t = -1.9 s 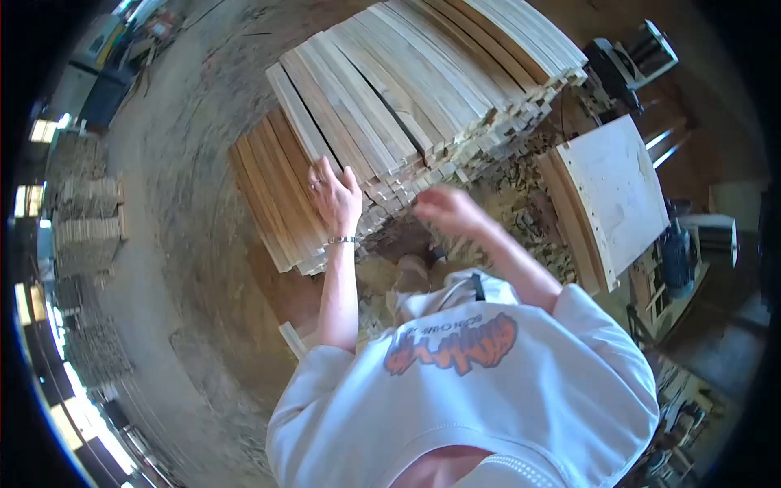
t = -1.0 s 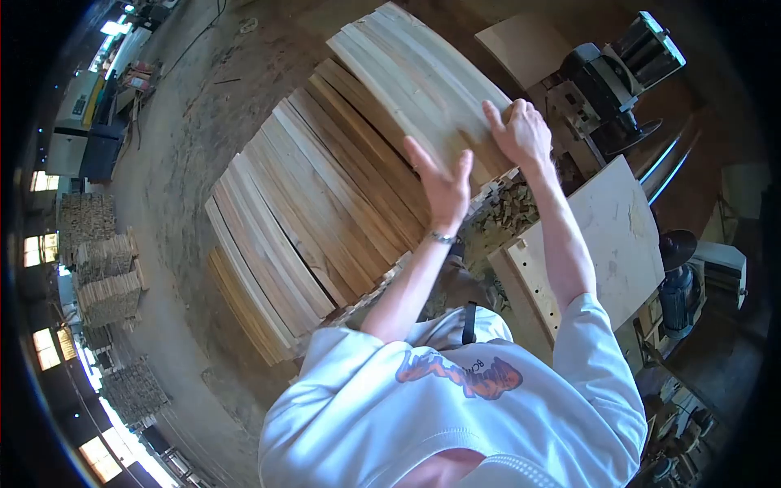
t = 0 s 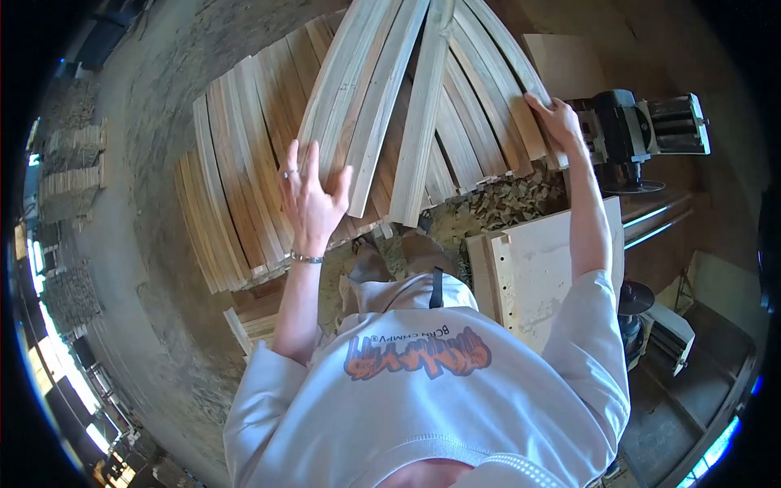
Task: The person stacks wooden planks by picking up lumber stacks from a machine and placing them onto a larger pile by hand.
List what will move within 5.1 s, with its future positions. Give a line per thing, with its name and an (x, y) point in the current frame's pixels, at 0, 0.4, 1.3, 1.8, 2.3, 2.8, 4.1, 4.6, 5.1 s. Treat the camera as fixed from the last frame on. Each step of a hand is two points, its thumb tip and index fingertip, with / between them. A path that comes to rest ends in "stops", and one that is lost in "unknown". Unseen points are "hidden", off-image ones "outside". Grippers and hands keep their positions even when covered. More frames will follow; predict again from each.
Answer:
thick bundle of curved wooden planks: (360, 98) (353, 103) (277, 217) (539, 297) (571, 298) (565, 295) (565, 295) (566, 286) (569, 284)
small bundle of curved wooden planks: (519, 76) (495, 121) (461, 234) (549, 301) (550, 332) (523, 302) stops
left hand: (345, 169)/(316, 144) (359, 161)/(300, 102) (246, 270)/(261, 201) (515, 380)/(546, 274) (568, 311)/(596, 321) (516, 222)/(512, 207) (531, 216)/(525, 216) (563, 209)/(556, 209) (542, 213)/(538, 212)
right hand: (527, 98)/(549, 104) (482, 151)/(504, 161) (433, 240)/(491, 219) (535, 308)/(569, 290) (529, 340)/(541, 338) (519, 373)/(515, 365) (528, 365)/(522, 360) (554, 360)/(547, 356) (543, 362)/(536, 356)

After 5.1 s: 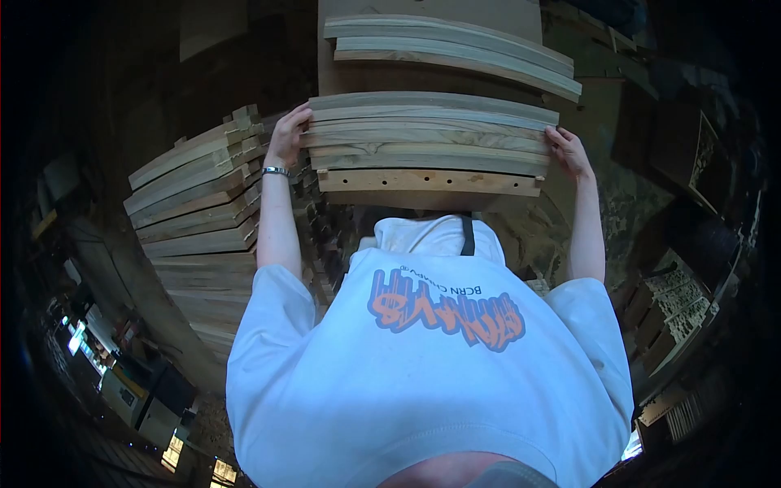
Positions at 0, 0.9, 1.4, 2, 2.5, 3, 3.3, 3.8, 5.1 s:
thick bundle of curved wooden planks: (451, 46) (439, 70) (434, 95) (428, 86) (431, 81) (431, 79) (437, 57) outside outside
small bundle of curved wooden planks: (430, 145) (430, 145) (430, 145) (430, 145) (430, 145) (425, 137) (431, 118) outside outside
sliding saw table with wooden fence: (433, 79) (433, 79) (433, 79) (433, 79) (433, 79) (427, 67) (429, 42) outside outside
left hand: (307, 109)/(316, 103) (305, 73)/(309, 71) (305, 80)/(317, 78) (307, 56)/(307, 58) (304, 71)/(311, 69) (438, 67)/(431, 47) (445, 40)/(434, 23) outside outside
right hand: (550, 126)/(543, 124) (550, 96)/(545, 100) (550, 105)/(544, 104) (551, 72)/(545, 75) (550, 82)/(544, 80) (406, 159)/(430, 134) (408, 137)/(430, 112) outside outside

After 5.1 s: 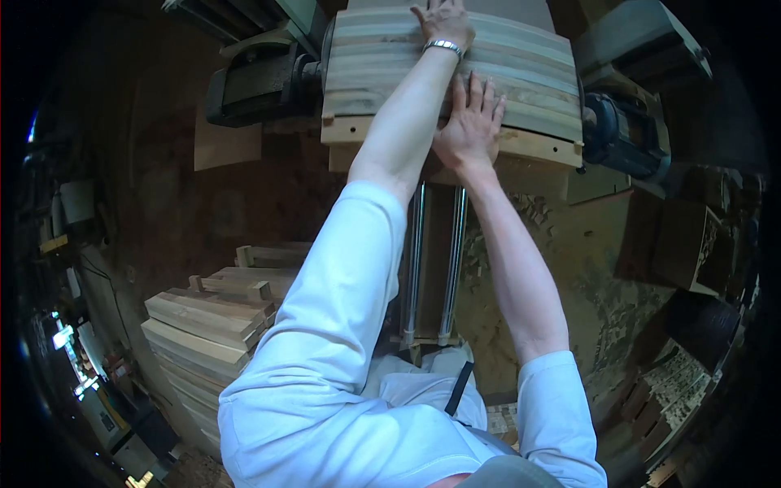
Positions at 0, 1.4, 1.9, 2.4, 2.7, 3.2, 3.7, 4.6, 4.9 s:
thick bundle of curved wooden planks: (451, 55) (444, 301) (399, 460) outside outside outside (501, 448) (509, 431) (516, 431)
small bundle of curved wooden planks: (451, 104) (437, 364) (418, 329) (351, 472) outside outside (427, 450) stops
sliding saw table with wooden fence: (451, 61) (447, 309) (416, 310) (416, 310) hidden hidden hidden hidden hidden
left hand: (460, 20)/(454, 4) (419, 328)/(457, 267) (396, 487)/(397, 420) outside outside outside (517, 447)/(503, 454) (545, 427)/(547, 419) (551, 429)/(553, 420)
right hand: (425, 113)/(466, 73) (423, 386)/(440, 354) (439, 363)/(430, 330) (380, 482)/(358, 464) outside outside (424, 451)/(427, 460) (491, 445)/(472, 440) (500, 443)/(480, 438)

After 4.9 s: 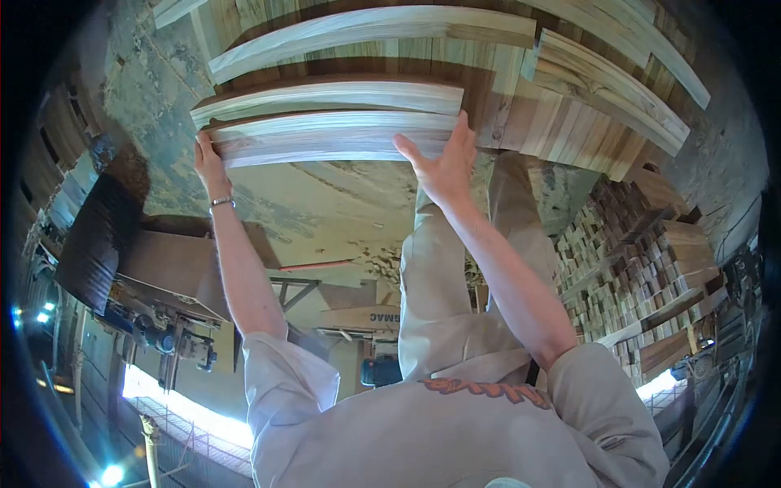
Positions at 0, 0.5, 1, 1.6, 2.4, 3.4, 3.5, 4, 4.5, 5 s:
thick bundle of curved wooden planks: (332, 131) (343, 161) (476, 200) (578, 172) (476, 137) (525, 147) (525, 147) (525, 147) (479, 139) (469, 133)
small bundle of curved wooden planks: (613, 85) (613, 85) (613, 85) (613, 85) (613, 85) (613, 85) (607, 89) (513, 90) (484, 85) (481, 79)
left hand: (199, 133)/(206, 129) (193, 179)/(196, 177) (318, 218)/(307, 217) (523, 136)/(495, 120) (381, 134)/(384, 75) (500, 96)/(467, 49) (544, 77)/(503, 45) (374, 55)/(326, 53) (399, 136)/(423, 60) (342, 42)/(362, 4)
right hand: (396, 142)/(465, 117) (407, 156)/(478, 130) (566, 181)/(593, 173) (639, 177)/(657, 184) (543, 162)/(556, 117) (624, 135)/(654, 131) (660, 134)/(677, 153) (585, 149)/(614, 123) (549, 162)/(571, 99) (573, 76)/(581, 42)

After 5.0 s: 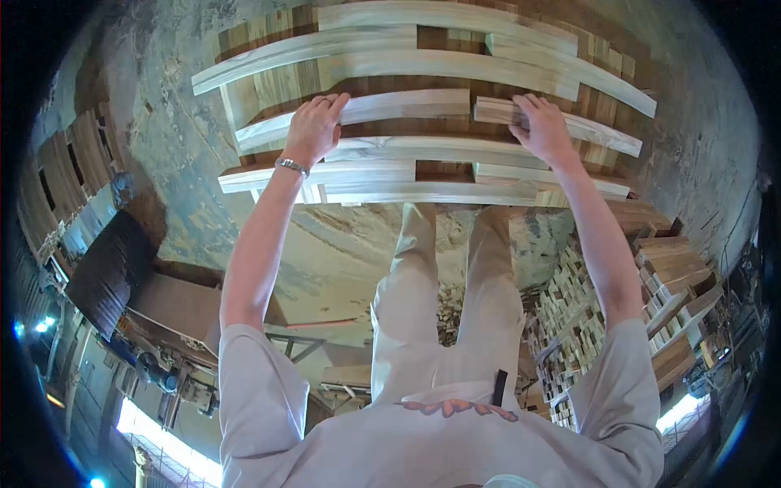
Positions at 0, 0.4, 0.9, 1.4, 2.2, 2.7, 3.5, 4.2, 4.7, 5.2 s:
thick bundle of curved wooden planks: hidden hidden (655, 369) (660, 366) (664, 370) (655, 356) (655, 371) (670, 337) (684, 340) (621, 417)
small bundle of curved wooden planks: hidden hidden (642, 386) (642, 386) (642, 386) (642, 386) (640, 397) (638, 386) (625, 394) (524, 457)
left hand: (333, 125)/(345, 95) (334, 123)/(334, 94) (624, 364)/(638, 357) (634, 402)/(649, 399) (636, 404)/(664, 398) (639, 394)/(669, 384) (647, 426)/(665, 385) (661, 398)/(671, 357) (665, 407)/(678, 360) (610, 461)/(622, 430)
right hand: (514, 127)/(517, 96) (511, 141)/(529, 109) (594, 364)/(603, 355) (618, 421)/(618, 413) outside (595, 483)/(597, 481) (615, 410)/(606, 423) (632, 395)/(624, 410) (627, 409)/(616, 411) (508, 468)/(509, 467)

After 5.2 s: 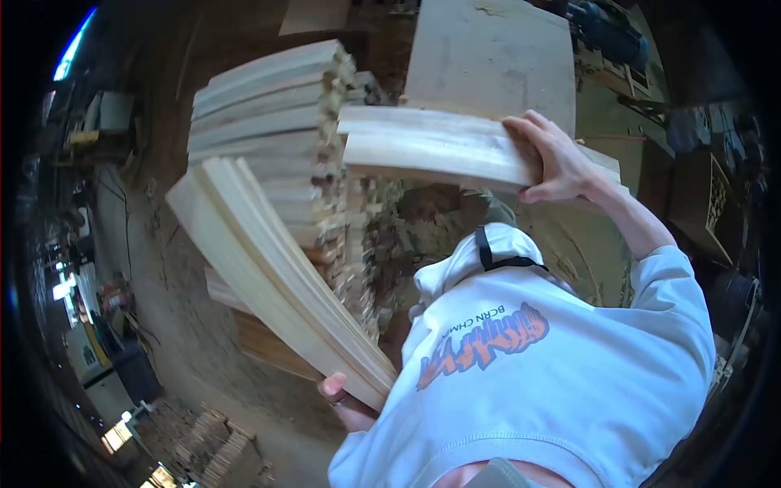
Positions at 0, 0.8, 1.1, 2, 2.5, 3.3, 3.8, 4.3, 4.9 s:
thick bundle of curved wooden planks: (287, 281) (510, 52) (511, 60) (511, 60) (511, 60) (510, 60) (512, 50) (511, 52) (495, 82)
small bundle of curved wooden planks: (470, 149) (515, 83) (501, 105) (491, 117) (494, 100) (495, 106) stops
left hand: (337, 375)/(308, 328) (509, 54)/(541, 28) (464, 35)/(458, 18) (390, 93)/(397, 98) (395, 74)/(397, 78) (384, 70)/(388, 78) (395, 63)/(397, 64) (400, 38)/(404, 48) (398, 55)/(397, 57)
right hand: (530, 190)/(509, 121) (560, 111)/(584, 101) (594, 137)/(585, 137) (590, 150)/(578, 148) (584, 112)/(583, 121) (607, 97)/(596, 100) (583, 105)/(578, 110) (603, 78)/(593, 82) (584, 95)/(579, 101)

